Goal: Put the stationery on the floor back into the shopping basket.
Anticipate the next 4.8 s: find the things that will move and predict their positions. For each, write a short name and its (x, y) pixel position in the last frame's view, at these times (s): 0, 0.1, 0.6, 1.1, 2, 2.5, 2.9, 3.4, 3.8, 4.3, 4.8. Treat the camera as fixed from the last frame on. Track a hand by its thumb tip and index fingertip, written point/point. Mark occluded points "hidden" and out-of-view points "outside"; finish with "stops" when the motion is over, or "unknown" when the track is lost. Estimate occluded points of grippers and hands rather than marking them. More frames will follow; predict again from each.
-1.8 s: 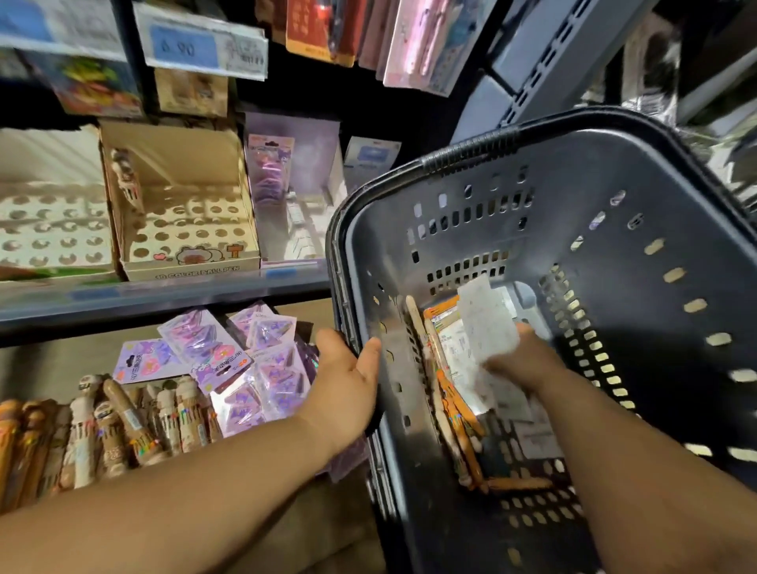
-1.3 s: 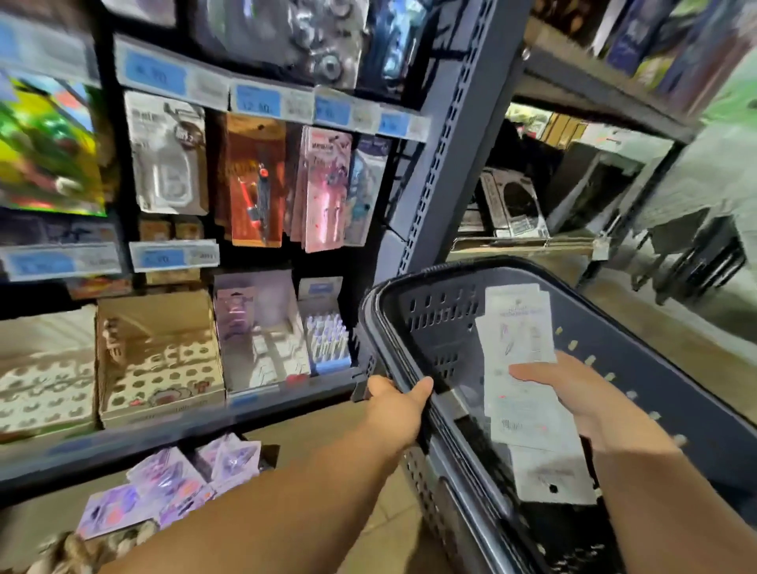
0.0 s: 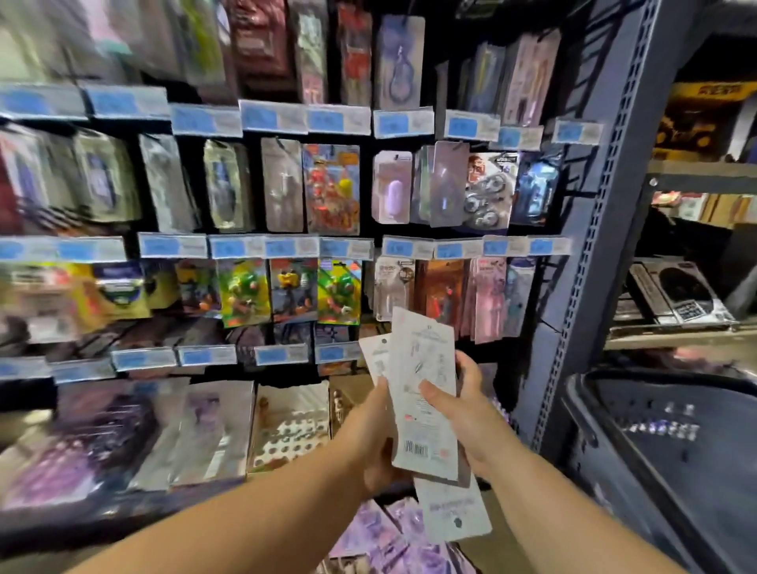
stack of purple pen blister packs: (423, 408) (408, 416) (411, 437) (447, 432) (395, 424) (319, 436) (235, 497) outside outside outside (203, 557)
single purple pen blister pack: hidden hidden hidden hidden (435, 434) (376, 472) (287, 513) (234, 543) outside outside outside
left hand: (397, 371)/(436, 386) (384, 379)/(420, 391) (389, 403)/(432, 414) (436, 427)/(419, 408) (410, 420)/(391, 419) (304, 417)/(308, 423) (231, 472)/(236, 484) (174, 556)/(166, 560) outside outside (265, 524)/(254, 525)
right hand: (419, 382)/(443, 350) (404, 392)/(423, 359) (392, 404)/(412, 391) (439, 415)/(436, 407) (415, 441)/(413, 431) (355, 456)/(354, 433) (258, 508)/(268, 491) (227, 545)/(227, 545) (219, 572)/(222, 564) outside (333, 488)/(327, 491)

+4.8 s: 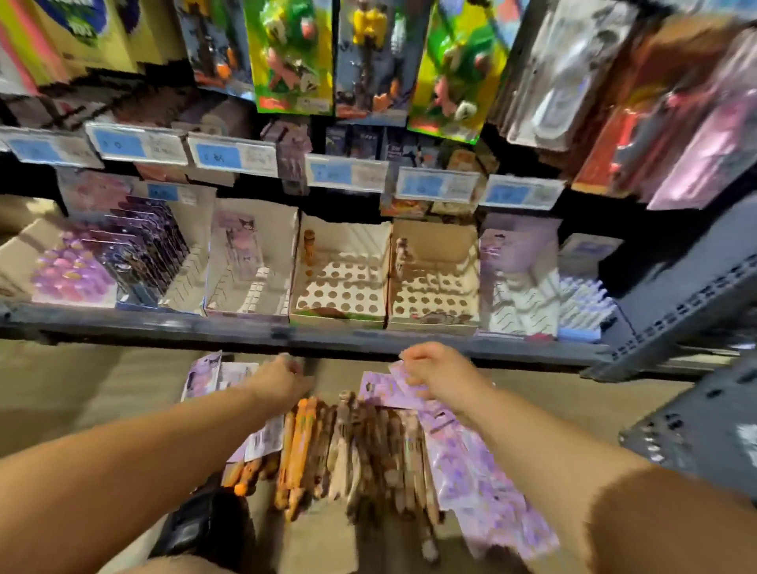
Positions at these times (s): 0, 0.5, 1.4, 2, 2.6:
dark plastic shopping basket: (704, 426) (704, 426) outside outside outside
left hand: (314, 380)/(301, 375) outside/(740, 465) outside outside/(687, 411) (650, 463)/(613, 417)
right hand: (403, 365)/(397, 369) outside outside outside (652, 562)/(650, 562)

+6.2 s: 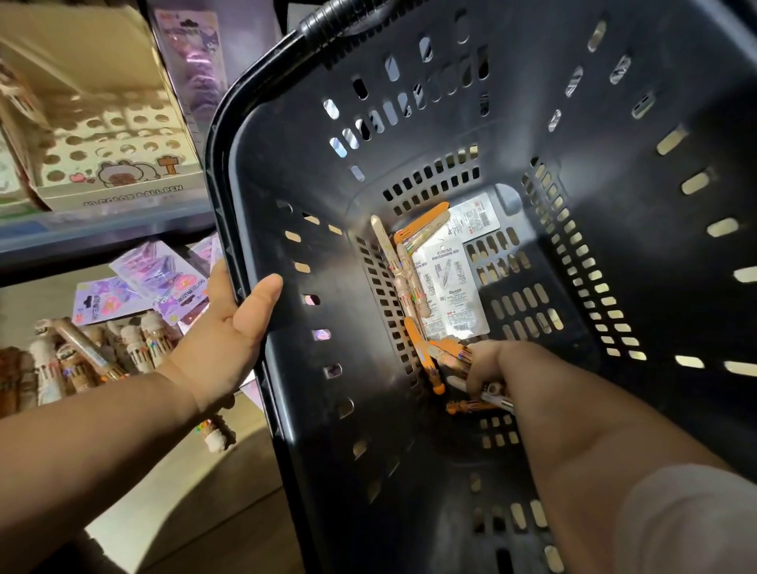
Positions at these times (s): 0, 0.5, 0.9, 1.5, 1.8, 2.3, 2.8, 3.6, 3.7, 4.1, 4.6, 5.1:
dark plastic shopping basket: (497, 284) (498, 286) (502, 283) (493, 269) (490, 270) (487, 265) (498, 253) (634, 234) (642, 235) (690, 210) (371, 264) (371, 264)
bunch of orange and beige multicolor pens: (455, 367) (452, 358) (450, 351) (446, 341) (437, 342) (429, 346) (426, 329) (497, 225) (520, 199) (613, 120) (654, 78) outside
left hand: (271, 273)/(240, 248) (273, 275)/(246, 249) (275, 277)/(252, 250) (272, 275)/(249, 245) (275, 282)/(254, 249) (278, 285)/(248, 251) (286, 277)/(252, 241) (481, 183)/(433, 157) (509, 163)/(449, 140) (615, 109)/(522, 77) (656, 50)/(581, 13) outside

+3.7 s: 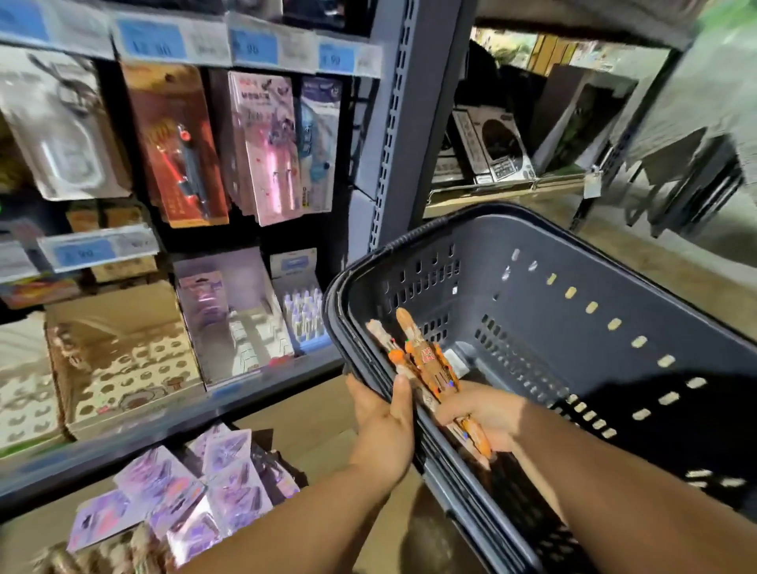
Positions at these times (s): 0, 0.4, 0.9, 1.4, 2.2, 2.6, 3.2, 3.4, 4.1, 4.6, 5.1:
dark plastic shopping basket: (544, 391) (579, 363) (289, 461) stops
bunch of orange and beige multicolor pens: (433, 382) (473, 326) (486, 300) (541, 245) (178, 347) (54, 540) outside outside outside outside outside
left hand: (402, 372)/(367, 354) (464, 326)/(407, 307) (476, 290)/(432, 270) (566, 219)/(533, 223) (166, 304)/(205, 310) (56, 499)/(103, 492) outside outside outside outside outside
right hand: (433, 427)/(415, 416) (482, 375)/(457, 352) (487, 337)/(487, 323) (543, 278)/(502, 261) (150, 376)/(157, 355) outside/(29, 535) outside outside outside outside outside

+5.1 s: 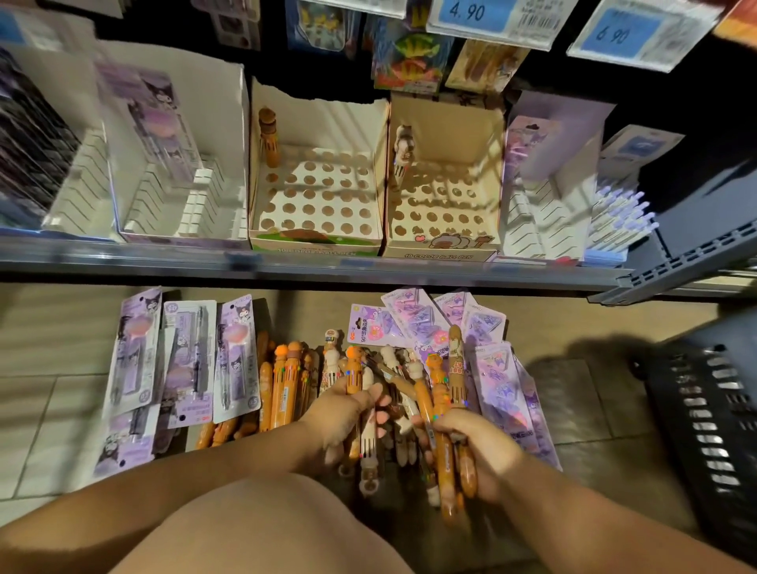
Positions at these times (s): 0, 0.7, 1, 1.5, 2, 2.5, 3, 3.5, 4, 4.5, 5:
bunch of orange and beige multicolor pens: (408, 420) (403, 390) (401, 388) (353, 391) (304, 397) (294, 392) (279, 388) (261, 384) (266, 379) stops
left hand: (383, 386)/(371, 387) (393, 366)/(403, 363) (394, 362)/(402, 355) (348, 370)/(349, 366) (269, 387)/(267, 372) (258, 377)/(250, 367) (247, 380)/(233, 376) (231, 377)/(214, 377) (243, 374)/(231, 370) (275, 355)/(277, 353) (265, 352)/(271, 346)
right hand: (427, 423)/(409, 425) (403, 383)/(393, 381) (391, 376)/(397, 364) (349, 397)/(354, 372) (313, 406)/(330, 386) (311, 393)/(330, 376) (282, 395)/(300, 373) (257, 388)/(291, 366) (266, 389)/(293, 370) (248, 422)/(273, 381) (269, 371)/(268, 373)

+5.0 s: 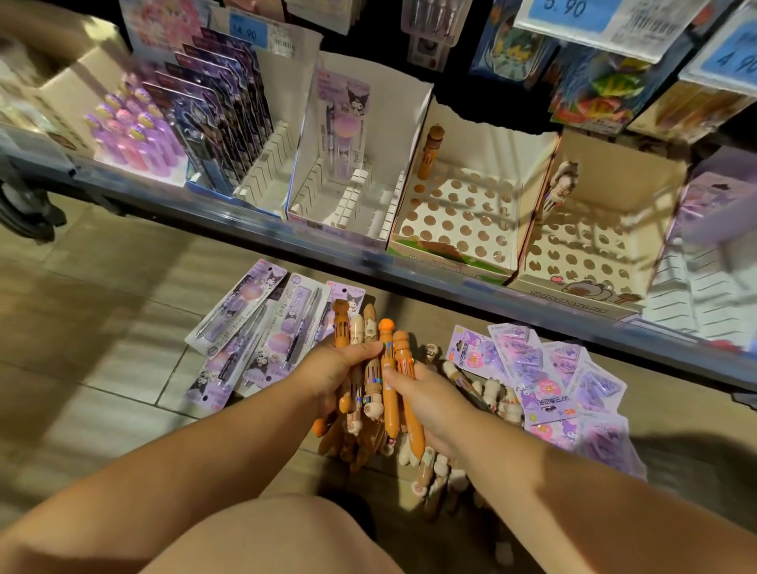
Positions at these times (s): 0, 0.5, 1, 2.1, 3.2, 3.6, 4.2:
bunch of orange and beige multicolor pens: (375, 379) (361, 382) (354, 386) (363, 371) (409, 393) (392, 394) (384, 395)
left hand: (382, 349)/(385, 345) (370, 373)/(366, 356) (363, 379)/(357, 362) (382, 340)/(394, 346) (381, 377)/(379, 353) (382, 381)/(361, 349) (386, 384)/(348, 335)
right hand: (380, 368)/(375, 369) (361, 381)/(366, 380) (379, 379)/(387, 379) (370, 357)/(380, 360) (467, 415)/(472, 410) (424, 431)/(435, 406) (425, 432)/(423, 420)

